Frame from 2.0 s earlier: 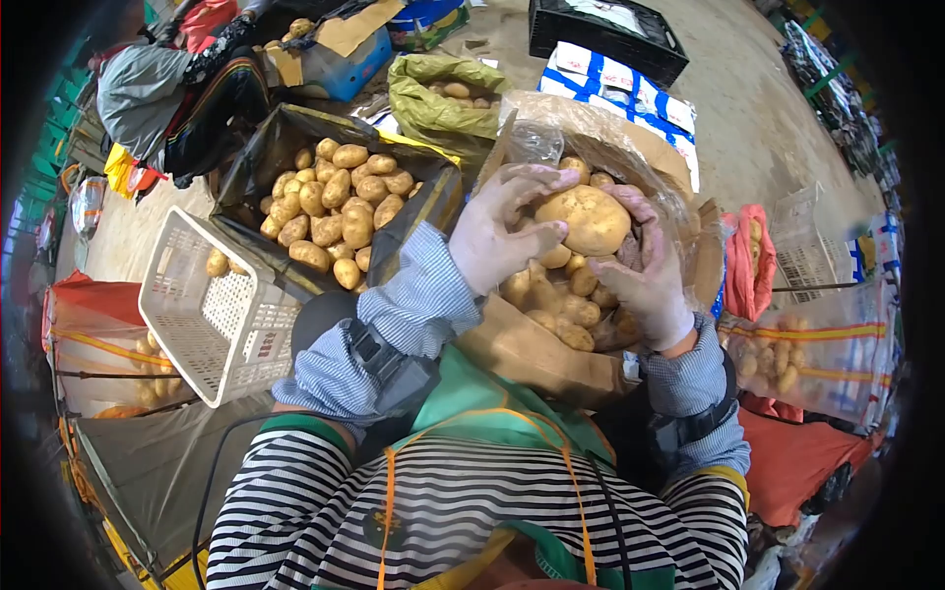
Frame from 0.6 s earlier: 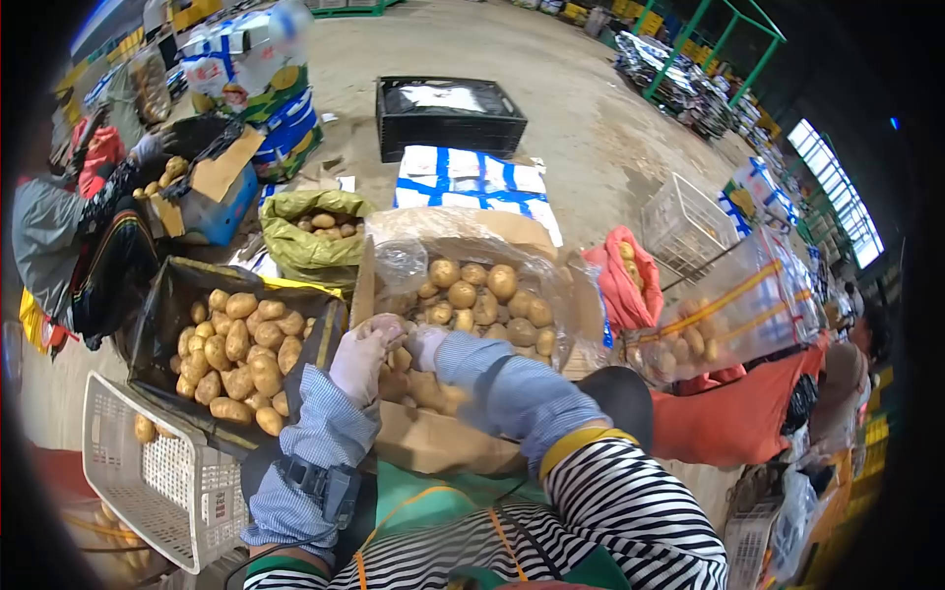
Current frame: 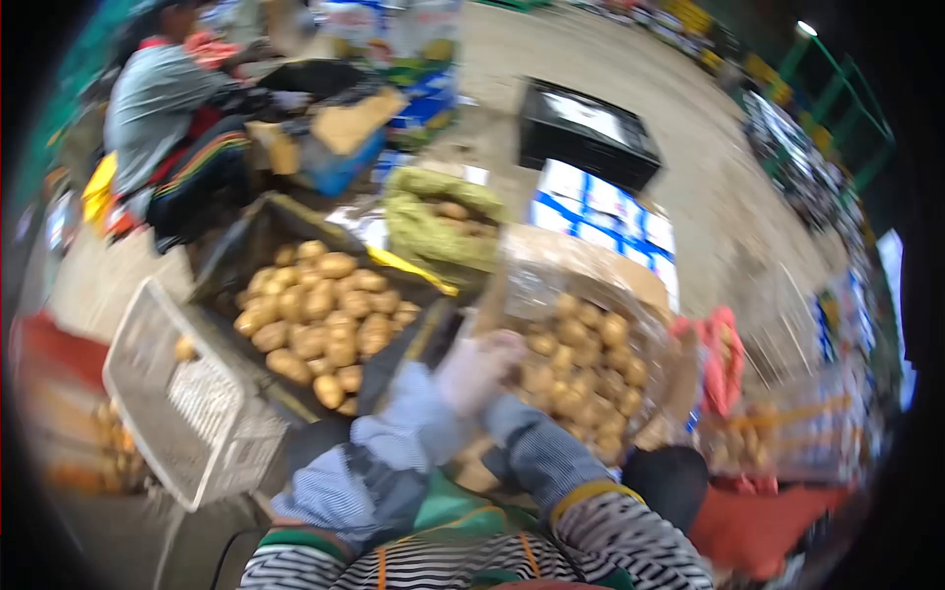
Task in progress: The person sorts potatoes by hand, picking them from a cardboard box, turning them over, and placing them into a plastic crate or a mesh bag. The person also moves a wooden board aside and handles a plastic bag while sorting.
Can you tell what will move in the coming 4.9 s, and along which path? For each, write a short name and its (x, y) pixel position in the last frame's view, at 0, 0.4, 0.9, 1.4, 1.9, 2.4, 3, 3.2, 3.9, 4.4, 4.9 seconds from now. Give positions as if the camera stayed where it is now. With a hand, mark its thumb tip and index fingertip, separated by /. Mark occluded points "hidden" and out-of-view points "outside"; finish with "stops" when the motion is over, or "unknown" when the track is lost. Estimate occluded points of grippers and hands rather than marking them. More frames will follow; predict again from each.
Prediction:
large speckled yellow potato: hidden hidden (566, 389) (605, 406) (625, 394) (603, 382) (603, 409) (606, 408) (867, 390) hidden hidden
left hand: (518, 358)/(520, 345) (510, 348)/(518, 345) (543, 375)/(550, 348) (574, 405)/(585, 374) (600, 400)/(598, 358) (546, 402)/(560, 362) (596, 399)/(616, 373) (606, 389)/(602, 352) (536, 335)/(550, 330) (505, 314)/(521, 321) (512, 308)/(519, 308)
right hand: (458, 415)/(465, 397) (459, 412)/(469, 398) (580, 378)/(565, 396) (642, 401)/(604, 376) (676, 388)/(615, 398) (663, 384)/(607, 383) (633, 409)/(578, 436) (642, 410)/(587, 432) (873, 400)/(868, 375) (547, 367)/(553, 351) (539, 354)/(547, 337)

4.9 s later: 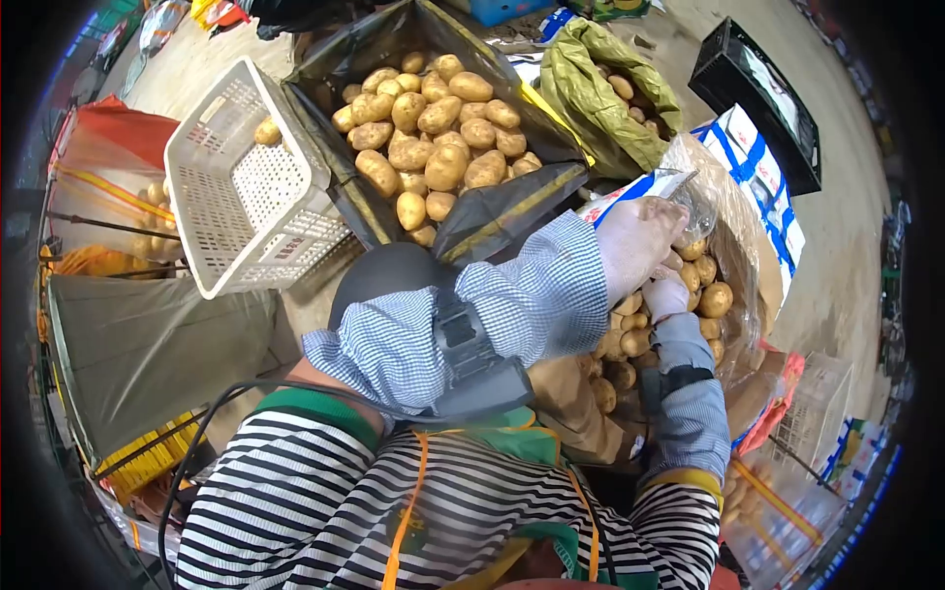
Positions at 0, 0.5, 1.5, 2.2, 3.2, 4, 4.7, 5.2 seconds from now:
oblong yellow potato: hidden (699, 362) (686, 361) (677, 357) hidden hidden hidden hidden
left hand: (682, 217)/(682, 221) (700, 310)/(706, 300) (664, 384)/(719, 310) (663, 377)/(696, 319) (679, 338)/(676, 328) (687, 308)/(687, 293) (708, 365)/(733, 317) (688, 354)/(730, 291)
right hand: (644, 278)/(659, 267) (711, 396)/(710, 349) (681, 403)/(711, 356) (703, 355)/(706, 334) (602, 334)/(605, 329) (690, 279)/(700, 261) (745, 380)/(742, 331) (712, 386)/(739, 338)

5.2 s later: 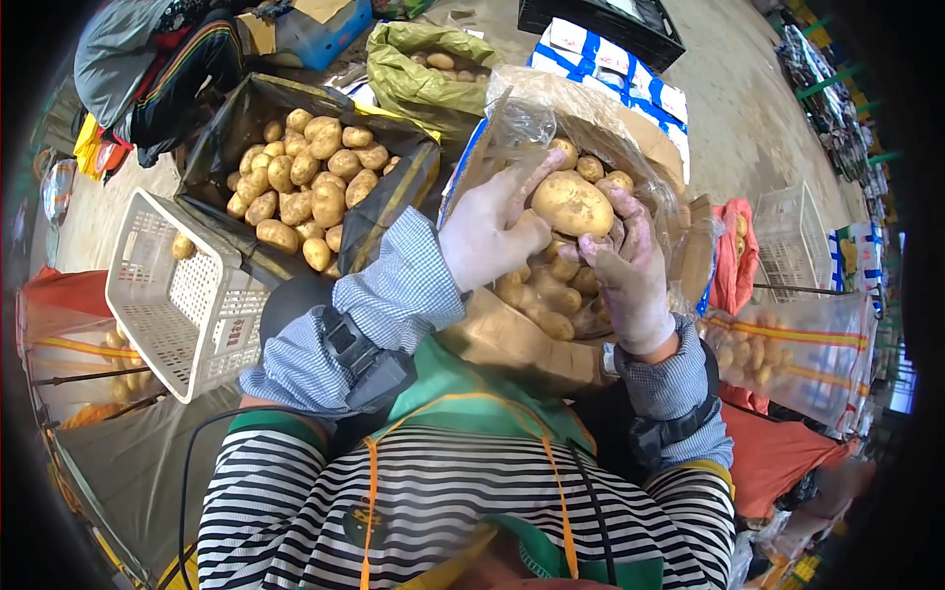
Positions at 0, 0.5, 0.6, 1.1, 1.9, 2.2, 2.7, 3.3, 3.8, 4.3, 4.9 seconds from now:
smooth oval yellow potato: (571, 206) (571, 216) (565, 221) (565, 223) (593, 231) (582, 241) (397, 120) hidden hidden hidden hidden
large dirt-flecked potato: hidden hidden hidden hidden hidden hidden hidden hidden (536, 230) (597, 257) (616, 250)
left hand: (547, 228)/(552, 153) (545, 214)/(562, 177) (544, 208)/(552, 189) (543, 177)/(554, 182) (596, 235)/(591, 203) (572, 241)/(561, 219) (383, 106)/(439, 113) (474, 113)/(523, 138) (445, 95)/(504, 108) (586, 266)/(584, 219) (614, 277)/(613, 204)
right hand: (587, 241)/(599, 189) (601, 234)/(588, 206) (594, 237)/(581, 212) (603, 229)/(566, 231) (616, 234)/(576, 239) (611, 235)/(566, 238) (613, 211)/(565, 237) (497, 282)/(498, 279) (543, 267)/(529, 210) (597, 301)/(604, 216) (679, 255)/(649, 211)

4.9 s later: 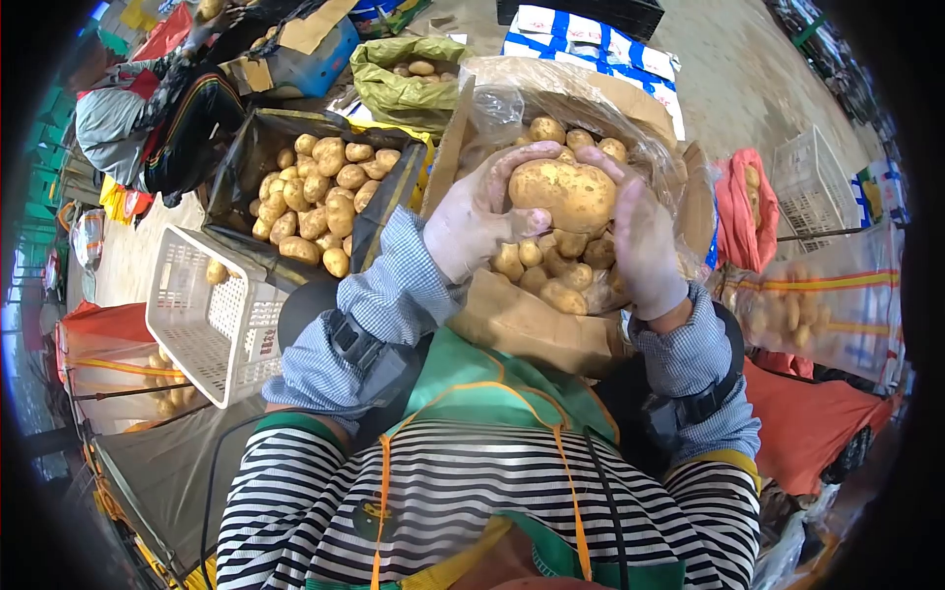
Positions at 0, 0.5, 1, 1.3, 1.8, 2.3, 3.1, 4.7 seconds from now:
large dirt-flecked potato: (563, 195) (551, 183) (553, 192) (546, 187) (535, 183) (535, 178) (536, 189) hidden
left hand: (554, 218)/(553, 152) (542, 207)/(535, 142) (542, 229)/(539, 146) (526, 224)/(527, 139) (518, 225)/(520, 139) (524, 213)/(517, 138) (544, 242)/(528, 142) (443, 134)/(474, 143)
right hand: (629, 185)/(599, 153) (619, 179)/(624, 168) (591, 191)/(592, 165) (572, 196)/(578, 160) (599, 173)/(587, 157) (570, 212)/(566, 148) (560, 182)/(552, 153) unknown

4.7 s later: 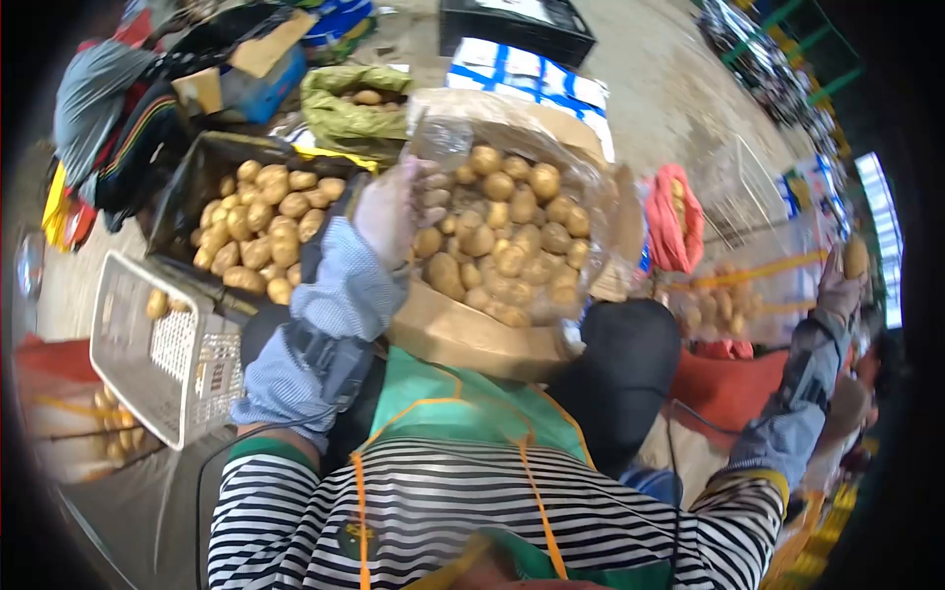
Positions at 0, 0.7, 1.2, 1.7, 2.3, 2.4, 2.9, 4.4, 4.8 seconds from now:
potato with dark mud patches: hidden hidden (506, 177) (496, 204) (692, 188) (772, 220) hidden hidden hidden
left hand: (409, 160)/(433, 168) (430, 176)/(442, 166) (432, 156)/(443, 150) (437, 157)/(446, 157) (420, 155)/(439, 152) (418, 158)/(439, 152) (388, 150)/(405, 146) (466, 165)/(478, 170) (498, 184)/(491, 171)
right hand: (843, 246)/(840, 233) (517, 171)/(498, 184) (537, 184)/(506, 170) (535, 188)/(492, 196) (725, 198)/(694, 176) (799, 228)/(775, 199) (587, 154)/(577, 162) (522, 196)/(481, 210) (534, 187)/(481, 205)

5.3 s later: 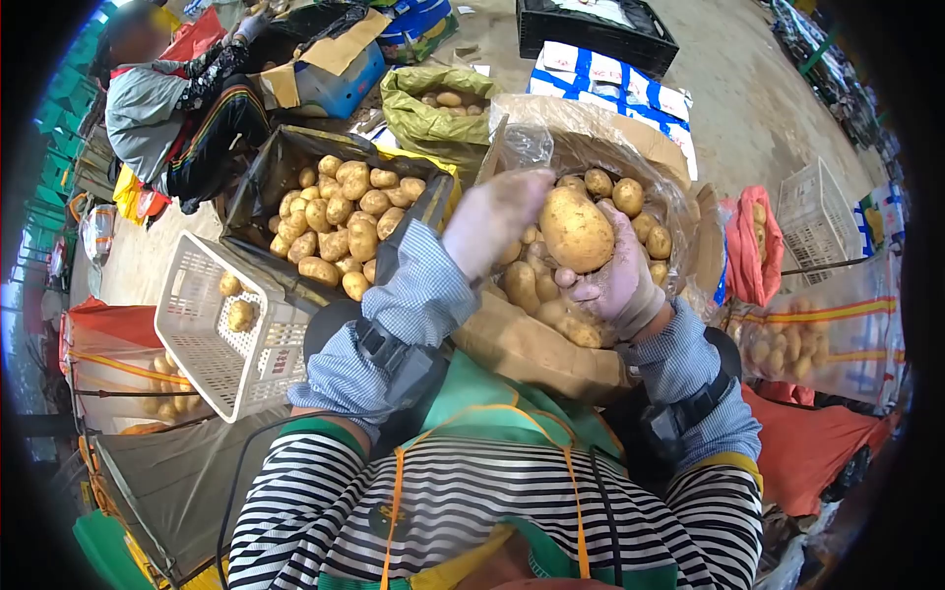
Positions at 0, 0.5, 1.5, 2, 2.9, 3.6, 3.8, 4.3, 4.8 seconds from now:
large oblong golden potato: (576, 229) (548, 226) (546, 240) (418, 158) hidden hidden hidden hidden hidden
large plump golden potato: hidden hidden hidden hidden (547, 244) (538, 253) (520, 232) (540, 236) (225, 259)
left hand: (539, 195)/(547, 195) (558, 212)/(550, 188) (522, 180)/(529, 183) (423, 158)/(425, 159) (470, 204)/(462, 203) (466, 193)/(470, 200) (519, 243)/(512, 200) (495, 202)/(543, 206) (232, 255)/(223, 257)
right hand: (595, 217)/(559, 213) (583, 211)/(533, 232) (588, 230)/(528, 240) (551, 227)/(518, 276) (544, 241)/(558, 223) (535, 241)/(547, 251) (529, 193)/(537, 234) (570, 214)/(584, 170) (563, 211)/(570, 209)

